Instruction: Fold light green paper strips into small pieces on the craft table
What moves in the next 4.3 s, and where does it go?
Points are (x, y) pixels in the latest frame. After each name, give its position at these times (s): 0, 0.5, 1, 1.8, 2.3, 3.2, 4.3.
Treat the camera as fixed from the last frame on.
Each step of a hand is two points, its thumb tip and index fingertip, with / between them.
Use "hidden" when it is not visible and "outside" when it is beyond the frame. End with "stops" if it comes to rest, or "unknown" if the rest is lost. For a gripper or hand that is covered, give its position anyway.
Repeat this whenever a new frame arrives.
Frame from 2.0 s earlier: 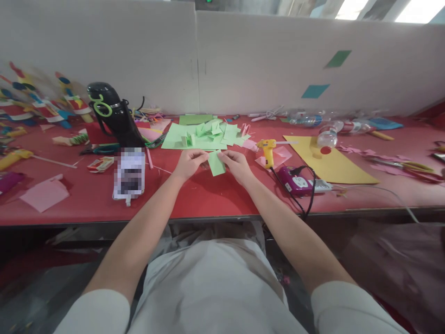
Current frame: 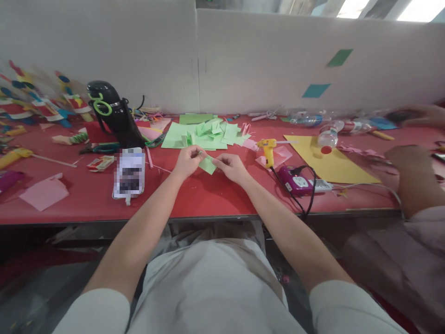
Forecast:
light green folded paper: (208, 164) (209, 164) (208, 158) (212, 154) (214, 154) (213, 164) (212, 162)
left hand: (207, 154)/(205, 157) (209, 153)/(207, 159) (204, 145)/(205, 154) (211, 155)/(209, 146) (207, 160)/(207, 148) (215, 168)/(216, 155) (209, 165)/(207, 154)
right hand: (212, 160)/(215, 166) (215, 158)/(219, 166) (216, 158)/(217, 154) (213, 159)/(214, 154) (222, 149)/(221, 155) (228, 145)/(229, 147) (223, 155)/(225, 155)

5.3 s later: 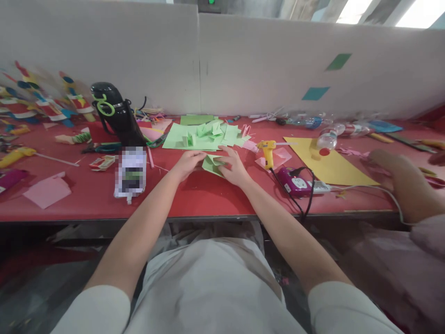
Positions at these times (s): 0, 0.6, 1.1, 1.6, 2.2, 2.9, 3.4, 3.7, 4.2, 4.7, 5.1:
light green folded paper: (213, 165) (209, 163) (210, 158) (209, 158) (209, 153) (209, 163) (205, 154) (206, 152) (222, 159) (218, 163) (218, 166)
left hand: (209, 153)/(209, 158) (208, 149)/(208, 154) (206, 147)/(205, 149) (204, 148)/(201, 150) (202, 144)/(199, 149) (214, 164)/(211, 156) (204, 151)/(200, 149) (210, 154)/(207, 151) (218, 156)/(221, 156) (216, 163)/(214, 156) (215, 160)/(215, 162)
right hand: (219, 166)/(212, 162) (210, 173)/(207, 164) (216, 162)/(222, 154) (215, 161)/(221, 158) (217, 165)/(215, 158) (219, 166)/(214, 164) (216, 166)/(211, 163) (212, 158)/(210, 159) (222, 151)/(221, 158) (218, 159)/(216, 157) (218, 159)/(216, 160)

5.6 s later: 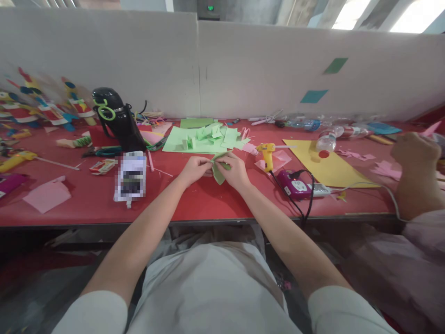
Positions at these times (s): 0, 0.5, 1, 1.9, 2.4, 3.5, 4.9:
light green folded paper: (218, 170) (217, 168) (217, 164) (210, 159) (212, 165) (214, 161) (218, 165)
left hand: (213, 164)/(216, 166) (211, 161)/(215, 161) (211, 156)/(210, 159) (204, 153)/(201, 156) (207, 155)/(204, 161) (208, 156)/(203, 154) (213, 161)/(213, 161)
right hand: (217, 163)/(214, 163) (216, 163)/(211, 161) (211, 168)/(207, 161) (216, 160)/(217, 164) (215, 162)/(214, 164) (220, 166)/(220, 155) (216, 158)/(218, 163)

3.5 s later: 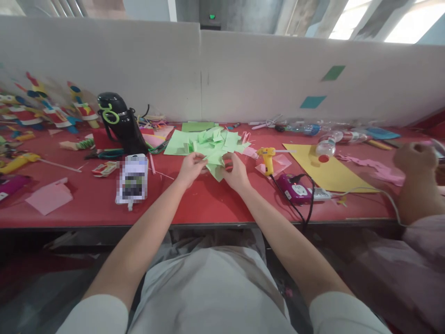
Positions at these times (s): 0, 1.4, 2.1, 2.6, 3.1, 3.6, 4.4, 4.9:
light green folded paper: (215, 164) (219, 169) (214, 166) (214, 167) (212, 166) (211, 162) (213, 171) (211, 173)
left hand: (209, 160)/(205, 158) (214, 164)/(214, 164) (211, 164)/(209, 160) stops
right hand: (221, 169)/(221, 158) (218, 162)/(219, 167) (219, 163)/(221, 167) (218, 162)/(218, 167) (220, 162)/(220, 165) (224, 156)/(221, 162) (219, 166)/(218, 161) (221, 166)/(214, 161)

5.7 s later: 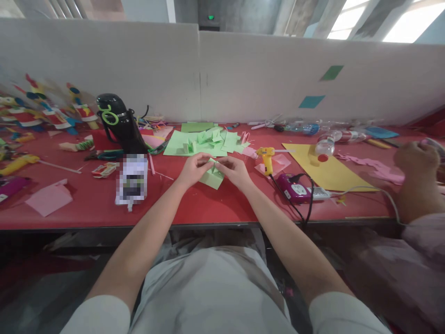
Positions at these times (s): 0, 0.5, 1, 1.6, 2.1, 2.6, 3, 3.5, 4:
left hand: (216, 163)/(213, 158) (218, 168)/(216, 165) (217, 169)/(220, 162) (217, 167)/(219, 163) (218, 169)/(217, 168) (213, 162)/(210, 159) (213, 165)/(211, 165) stops
right hand: (215, 164)/(216, 164) (217, 163)/(221, 168) (219, 161)/(222, 165) (218, 162)/(221, 166) (219, 161)/(224, 167) (221, 161)/(219, 161) (222, 158)/(218, 160) (219, 162)/(218, 161) (218, 162)/(220, 162)

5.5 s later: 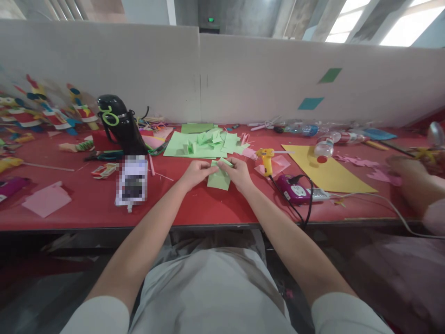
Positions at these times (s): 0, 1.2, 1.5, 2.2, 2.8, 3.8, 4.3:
right hand: (218, 162)/(222, 166) (221, 160)/(223, 166) (221, 160)/(223, 166) (215, 170)/(217, 162) (214, 170)/(218, 164) (222, 158)/(221, 164) (217, 164)/(217, 168)

